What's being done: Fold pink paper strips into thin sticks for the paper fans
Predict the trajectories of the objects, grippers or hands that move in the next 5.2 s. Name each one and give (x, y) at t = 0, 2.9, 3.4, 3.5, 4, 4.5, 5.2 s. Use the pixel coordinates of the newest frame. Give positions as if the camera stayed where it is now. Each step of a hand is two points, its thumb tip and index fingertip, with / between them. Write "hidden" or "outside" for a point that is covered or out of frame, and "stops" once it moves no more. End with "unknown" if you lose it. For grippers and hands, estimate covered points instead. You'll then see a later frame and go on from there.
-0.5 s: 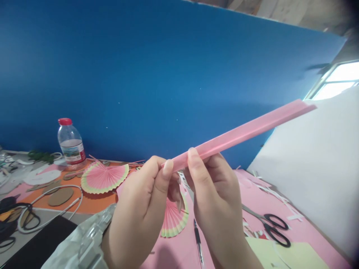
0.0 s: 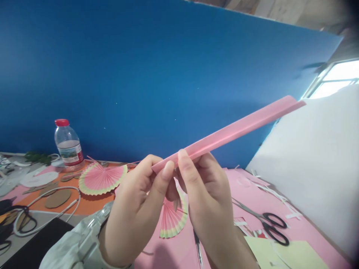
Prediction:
folded pink paper strip: (225, 135) (160, 201) (223, 173) (242, 164) (208, 195) (201, 196) (198, 195)
left hand: (171, 163)/(173, 186) (172, 179)/(169, 237) (163, 181)/(159, 240) (151, 175)/(150, 230) unknown
right hand: (181, 152)/(174, 172) (187, 200)/(201, 216) (234, 153)/(258, 199) unknown

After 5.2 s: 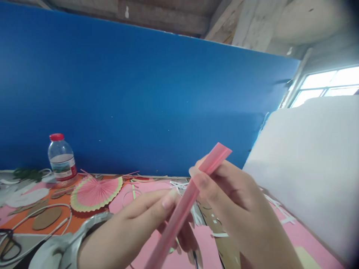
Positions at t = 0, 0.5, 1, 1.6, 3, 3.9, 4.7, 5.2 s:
folded pink paper strip: (185, 205) (175, 189) (176, 187) (178, 189) (192, 170) (191, 156) (199, 161) (199, 158)
left hand: (179, 193)/(190, 241) (169, 179)/(186, 225) (178, 190)/(183, 217) (179, 190)/(190, 232) (178, 186)/(191, 230) (165, 176)/(180, 214) (169, 186)/(175, 217) (166, 187)/(173, 217)
right hand: (191, 164)/(205, 197) (176, 188)/(186, 212) (181, 191)/(177, 205) (178, 198)/(176, 205) (177, 187)/(177, 193) (175, 182)/(172, 192) (171, 175)/(175, 188) (178, 185)/(172, 190)

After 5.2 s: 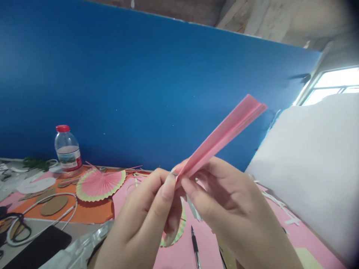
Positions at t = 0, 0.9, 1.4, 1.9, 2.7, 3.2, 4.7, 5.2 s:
folded pink paper strip: (208, 151) (213, 150) (226, 175) (207, 161) (218, 173) (200, 180) (191, 185) (187, 182)
left hand: (172, 179)/(178, 209) (184, 177)/(181, 217) (191, 188)/(195, 224) (179, 180)/(182, 211) (187, 187)/(192, 222) (194, 191)/(201, 221) (192, 187)/(194, 225) (186, 179)/(190, 218)
right hand: (184, 177)/(179, 182) (188, 177)/(185, 185) (248, 151)/(240, 155) (191, 174)/(192, 172) (212, 155)/(210, 175) (185, 178)/(191, 192) (190, 160)/(194, 191) (183, 162)/(184, 184)

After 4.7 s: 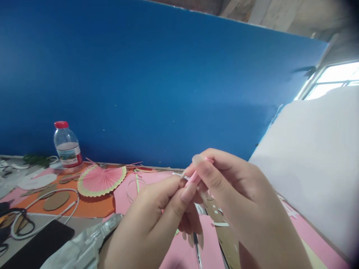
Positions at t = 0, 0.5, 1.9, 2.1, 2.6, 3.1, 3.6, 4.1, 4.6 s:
folded pink paper strip: (194, 179) (189, 177) (186, 170) (185, 170) (187, 172) (189, 177) (185, 174) (190, 174) (190, 177)
left hand: (194, 182)/(196, 219) (189, 174)/(193, 212) (185, 173)/(193, 197) (183, 173)/(192, 201) (182, 177)/(192, 205) (187, 176)/(193, 204) (185, 175)/(189, 201) (184, 176)/(189, 201) (189, 176)/(195, 203)
right hand: (193, 154)/(196, 186) (186, 157)/(186, 179) (193, 154)/(195, 185) (191, 158)/(191, 187) (177, 169)/(187, 180) (186, 152)/(200, 181) (186, 152)/(197, 184) (194, 145)/(194, 181) (186, 152)/(195, 181)

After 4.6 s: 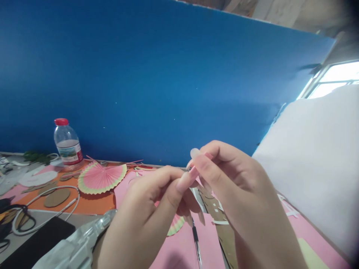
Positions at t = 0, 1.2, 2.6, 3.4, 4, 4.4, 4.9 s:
folded pink paper strip: (192, 175) (191, 172) (196, 166) (194, 170) (195, 173) (197, 173) (195, 162)
left hand: (191, 173)/(197, 201) (188, 174)/(195, 195) (185, 174)/(193, 191) (186, 177)/(196, 194) (187, 177)/(194, 195) (191, 180)/(194, 203) (190, 175)/(193, 196)
right hand: (188, 149)/(197, 179) (189, 149)/(196, 176) (195, 148)/(197, 167) (192, 151)/(195, 179) (194, 141)/(198, 166) (196, 144)/(202, 174) (190, 145)/(194, 172)

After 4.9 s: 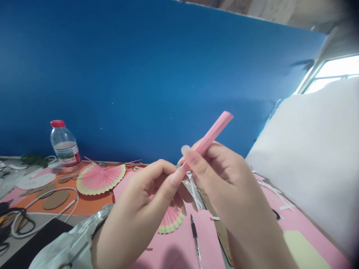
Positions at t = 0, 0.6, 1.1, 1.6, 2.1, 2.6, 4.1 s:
folded pink paper strip: (190, 159) (198, 156) (202, 152) (204, 152) (203, 151) (200, 152) (217, 141)
left hand: (185, 172)/(188, 193) (181, 173)/(187, 193) (182, 175)/(190, 188) (184, 177)/(190, 193) (181, 172)/(187, 191) (181, 173)/(185, 196) (173, 173)/(180, 193)
right hand: (184, 143)/(189, 169) (186, 145)/(194, 172) (187, 145)/(191, 171) (186, 145)/(192, 172) (178, 155)/(190, 177) (180, 148)/(193, 176) (185, 146)/(186, 170)

